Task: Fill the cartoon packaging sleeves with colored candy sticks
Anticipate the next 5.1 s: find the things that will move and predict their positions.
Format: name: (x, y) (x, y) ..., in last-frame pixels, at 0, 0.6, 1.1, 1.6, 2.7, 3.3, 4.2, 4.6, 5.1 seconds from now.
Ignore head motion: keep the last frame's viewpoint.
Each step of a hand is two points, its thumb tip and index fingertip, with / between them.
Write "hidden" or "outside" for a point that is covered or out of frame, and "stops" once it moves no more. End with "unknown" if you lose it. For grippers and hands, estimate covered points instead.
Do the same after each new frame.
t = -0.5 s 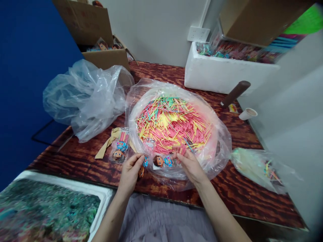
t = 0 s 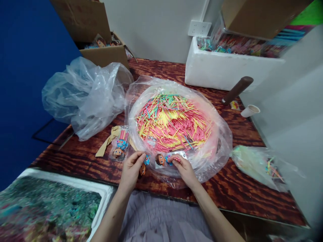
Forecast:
cartoon packaging sleeve: (146, 160) (148, 161) (148, 163) (150, 163) (156, 167) (137, 176) (122, 142) (121, 146) (121, 146)
bunch of pink candy sticks: (177, 159) (177, 159) (177, 160) (177, 160) (160, 156) (139, 172) (124, 139) stops
bunch of pink candy sticks: hidden hidden hidden hidden hidden hidden hidden (167, 135) (170, 148)
left hand: (144, 155)/(146, 155) (147, 156)/(148, 157) (148, 158)/(148, 161) (149, 158)/(150, 159) (151, 162)/(155, 161) (132, 166)/(134, 168) (123, 140)/(117, 132) (144, 157)/(147, 150) (171, 147)/(170, 134)
right hand: (172, 160)/(169, 161) (173, 160)/(169, 162) (173, 160)/(169, 161) (173, 160)/(169, 161) (165, 150)/(162, 145) (153, 158)/(148, 159) (161, 149)/(159, 147) (167, 140)/(169, 143) (169, 154)/(170, 154)

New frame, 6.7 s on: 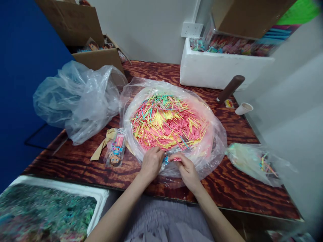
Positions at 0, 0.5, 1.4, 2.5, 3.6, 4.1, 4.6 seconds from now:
cartoon packaging sleeve: (166, 160) (158, 157) (155, 161) (120, 146) (119, 143) (118, 144) (121, 150)
bunch of pink candy sticks: (177, 159) (177, 159) (164, 136) (118, 140) hidden hidden (121, 143)
left hand: (164, 154)/(164, 156) (154, 150)/(156, 154) (151, 157)/(156, 155) (117, 139)/(116, 136) (125, 151)/(125, 139) (135, 148)/(133, 137) (150, 136)/(147, 124)
right hand: (176, 160)/(169, 161) (174, 160)/(171, 162) (162, 136)/(160, 136) (159, 150)/(157, 150) (160, 144)/(160, 146) (162, 140)/(163, 144) (155, 141)/(158, 144)

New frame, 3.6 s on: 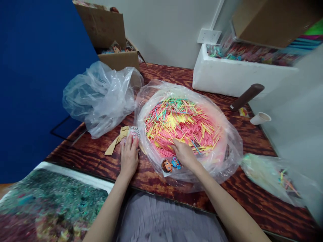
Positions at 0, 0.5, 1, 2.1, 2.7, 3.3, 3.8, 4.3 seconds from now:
cartoon packaging sleeve: (132, 141) (133, 142) (134, 148) stops
cartoon packaging sleeve: (176, 163) (176, 163) (176, 163) (176, 163) (180, 160) (179, 165) (177, 163) (171, 156)
bunch of pink candy sticks: (169, 143) (171, 138) (167, 137) (188, 153) (187, 161) (193, 161) (193, 162) (192, 164)
left hand: (138, 149)/(139, 137) (149, 147)/(148, 137) (165, 137)/(163, 125) (178, 157)/(179, 155) (177, 162)/(179, 158) (181, 160)/(179, 161) (178, 158)/(178, 156) (172, 148)/(174, 153)
right hand: (173, 146)/(172, 148) (175, 142)/(176, 146) (169, 142)/(172, 146) (186, 155)/(184, 154) (185, 161)/(181, 159) (188, 161)/(184, 160) (189, 162)/(184, 161) (189, 164)/(184, 163)

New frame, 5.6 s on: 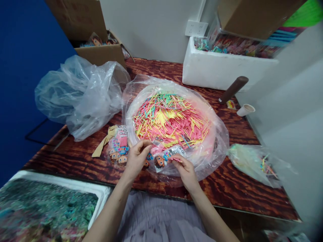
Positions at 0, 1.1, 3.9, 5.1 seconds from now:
cartoon packaging sleeve: (150, 155) (156, 166) (124, 149) (124, 149)
cartoon packaging sleeve: (167, 157) (167, 157) (170, 155) (180, 167)
stack of cartoon sleeves: (167, 159) (167, 159) (167, 159) (182, 170)
bunch of pink candy sticks: (177, 160) (176, 144) (124, 142) (124, 142)
left hand: (151, 146)/(152, 147) (155, 156)/(159, 157) (162, 156)/(164, 157) (177, 165)/(180, 159)
right hand: (173, 160)/(169, 160) (173, 138)/(172, 140) (202, 174)/(199, 161) (190, 155)/(185, 151)

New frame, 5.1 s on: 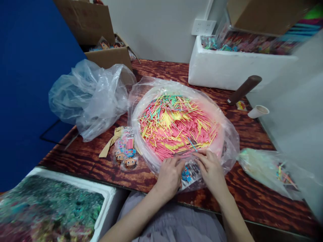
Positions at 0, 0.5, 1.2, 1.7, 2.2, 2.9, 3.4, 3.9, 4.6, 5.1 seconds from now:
cartoon packaging sleeve: (186, 171) (171, 173) (150, 177) (146, 172) (146, 171) (150, 167) (153, 167) (164, 165) (178, 174) (167, 169)
stack of cartoon sleeves: (188, 175) (181, 179) (185, 177) stops
bunch of pink candy sticks: hidden hidden hidden hidden (167, 143) (184, 145) (181, 144) (179, 160) (193, 148) (197, 145)
left hand: (182, 169)/(186, 163) (169, 167)/(169, 169) (148, 169)/(148, 178) (142, 166)/(143, 173) (144, 164)/(145, 170) (148, 161)/(148, 166) (150, 161)/(150, 165) unknown
right hand: (196, 159)/(191, 155) (180, 163)/(183, 171) (166, 152)/(166, 159) (159, 154)/(158, 153) (166, 147)/(169, 148) (183, 146)/(181, 146) (178, 144)/(175, 145) (177, 161)/(173, 162) (186, 149)/(186, 148) (191, 144)/(192, 141)

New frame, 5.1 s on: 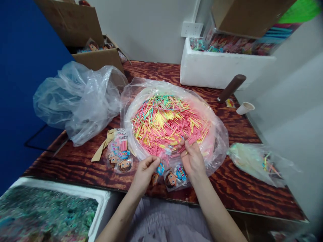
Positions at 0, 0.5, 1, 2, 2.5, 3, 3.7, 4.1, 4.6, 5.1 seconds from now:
cartoon packaging sleeve: (161, 168) (181, 177) (146, 160) (144, 159) (148, 166) (150, 170) (151, 171) (149, 172) (150, 171) (146, 162)
bunch of pink candy sticks: (189, 143) (183, 152) (176, 161) (167, 162) (170, 139) (160, 142) (168, 147) (167, 147) (160, 145) (149, 154)
left hand: (161, 159)/(161, 165) (179, 176)/(184, 178) (142, 154)/(141, 153) (142, 151)/(143, 154) (145, 160)/(149, 160) (148, 162)/(152, 161) (149, 163)/(153, 162) (149, 163)/(153, 162) (149, 163)/(154, 162) (144, 157)/(148, 154)

